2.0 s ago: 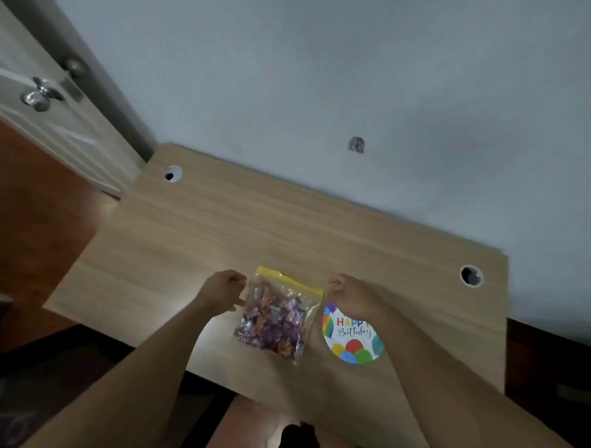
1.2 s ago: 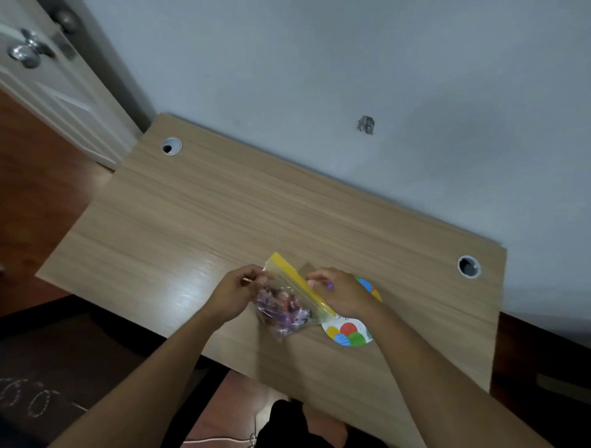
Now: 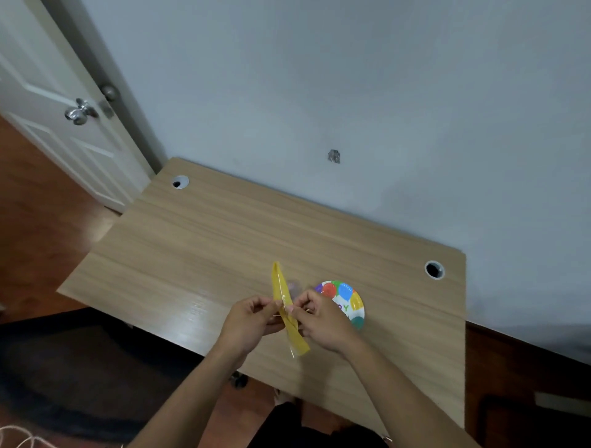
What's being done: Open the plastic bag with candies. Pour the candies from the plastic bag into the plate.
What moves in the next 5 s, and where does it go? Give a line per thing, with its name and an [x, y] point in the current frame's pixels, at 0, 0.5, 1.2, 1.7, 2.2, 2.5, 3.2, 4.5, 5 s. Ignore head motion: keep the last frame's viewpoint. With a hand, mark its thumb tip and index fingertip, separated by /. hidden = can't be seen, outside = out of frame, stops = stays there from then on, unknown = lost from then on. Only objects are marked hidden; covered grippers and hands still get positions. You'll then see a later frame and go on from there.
clear zip bag with yellow seal: [290, 309] [287, 302] [304, 304] [319, 302] [335, 317] [340, 319] [336, 343] [333, 353] [333, 353]
left hand: [279, 304]/[281, 313] [264, 291]/[267, 301] [255, 303]/[259, 297] [299, 299]/[313, 301] [317, 309]/[322, 300] [326, 304]/[327, 316] [332, 334]/[335, 338] [330, 347]/[325, 357] [328, 342]/[323, 349]
right hand: [287, 306]/[296, 312] [310, 292]/[315, 296] [319, 278]/[323, 278] [346, 269]/[341, 281] [381, 294]/[351, 299] [380, 307]/[355, 313] [349, 343]/[349, 351] [346, 352]/[352, 369] [347, 355]/[350, 366]

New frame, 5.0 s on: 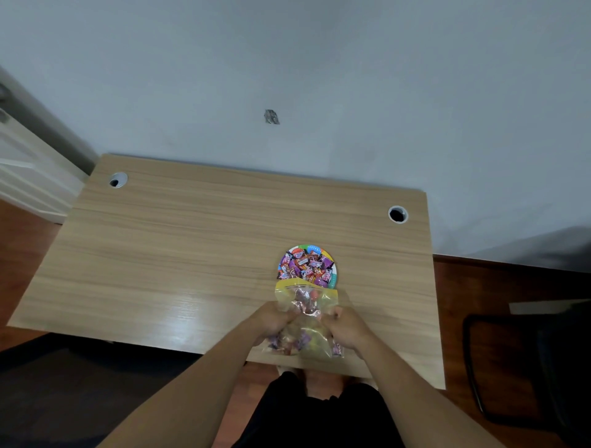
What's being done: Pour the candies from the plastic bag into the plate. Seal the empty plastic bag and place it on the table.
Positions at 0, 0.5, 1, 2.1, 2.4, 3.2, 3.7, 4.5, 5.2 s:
clear zip bag with yellow seal: [306, 319] [309, 315] [309, 312] [308, 306] [313, 291] [315, 251] [309, 252] [300, 253] [295, 238]
left hand: [300, 309]/[298, 317] [298, 305]/[299, 312] [299, 305]/[295, 310] [286, 281]/[292, 287] [286, 280]/[286, 277] [301, 239]/[302, 240] [291, 236]/[290, 240] [288, 237]/[286, 238] [270, 225]/[262, 230]
right hand: [320, 317]/[324, 326] [321, 317]/[330, 320] [321, 317]/[329, 319] [330, 301]/[331, 315] [333, 299]/[334, 305] [317, 265]/[328, 236] [308, 249]/[310, 248] [290, 241]/[299, 246] [290, 238]/[309, 237]

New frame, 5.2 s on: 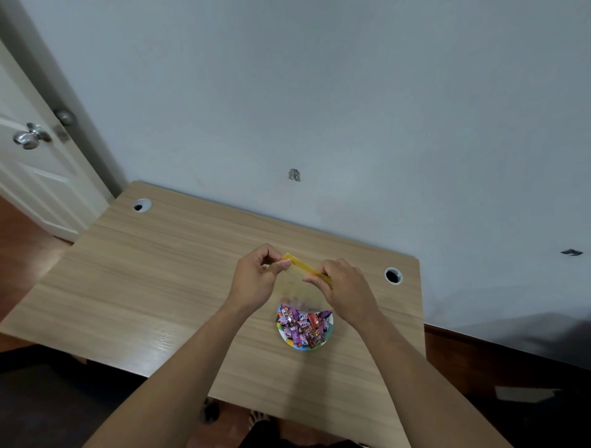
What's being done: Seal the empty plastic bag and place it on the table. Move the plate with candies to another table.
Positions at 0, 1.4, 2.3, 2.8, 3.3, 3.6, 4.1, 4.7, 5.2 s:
clear zip bag with yellow seal: [300, 283] [255, 294] [250, 290] stops
colorful birthday paper plate: [305, 324] [305, 324] [305, 324] [305, 324] [308, 319] [308, 319] [326, 321] [403, 371] outside
left hand: [288, 264]/[282, 267] [221, 272]/[222, 278] [250, 302]/[252, 300] [274, 309]/[273, 309] [278, 317]/[280, 316] [279, 316]/[282, 315] [296, 311]/[300, 311] [365, 346]/[371, 350] outside
right hand: [306, 278]/[321, 280] [289, 296]/[301, 291] [333, 316]/[331, 316] [340, 332]/[337, 335] [331, 334]/[331, 334] [334, 334]/[334, 336] [353, 343]/[351, 345] [435, 406]/[432, 406] outside

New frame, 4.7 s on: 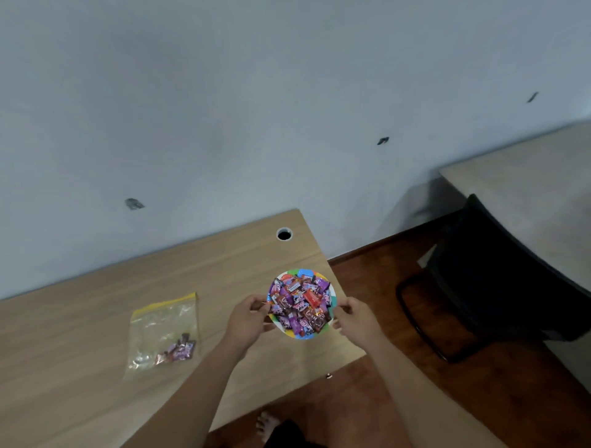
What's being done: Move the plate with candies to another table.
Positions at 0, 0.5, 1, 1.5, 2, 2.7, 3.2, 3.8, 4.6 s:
colorful birthday paper plate: [301, 304] [414, 344] [589, 413] outside outside outside outside outside outside
left hand: [266, 307]/[272, 306] [383, 344]/[387, 343] [566, 396]/[580, 399] outside outside outside outside outside outside
right hand: [335, 311]/[334, 313] [477, 374]/[474, 379] outside outside outside outside outside outside outside

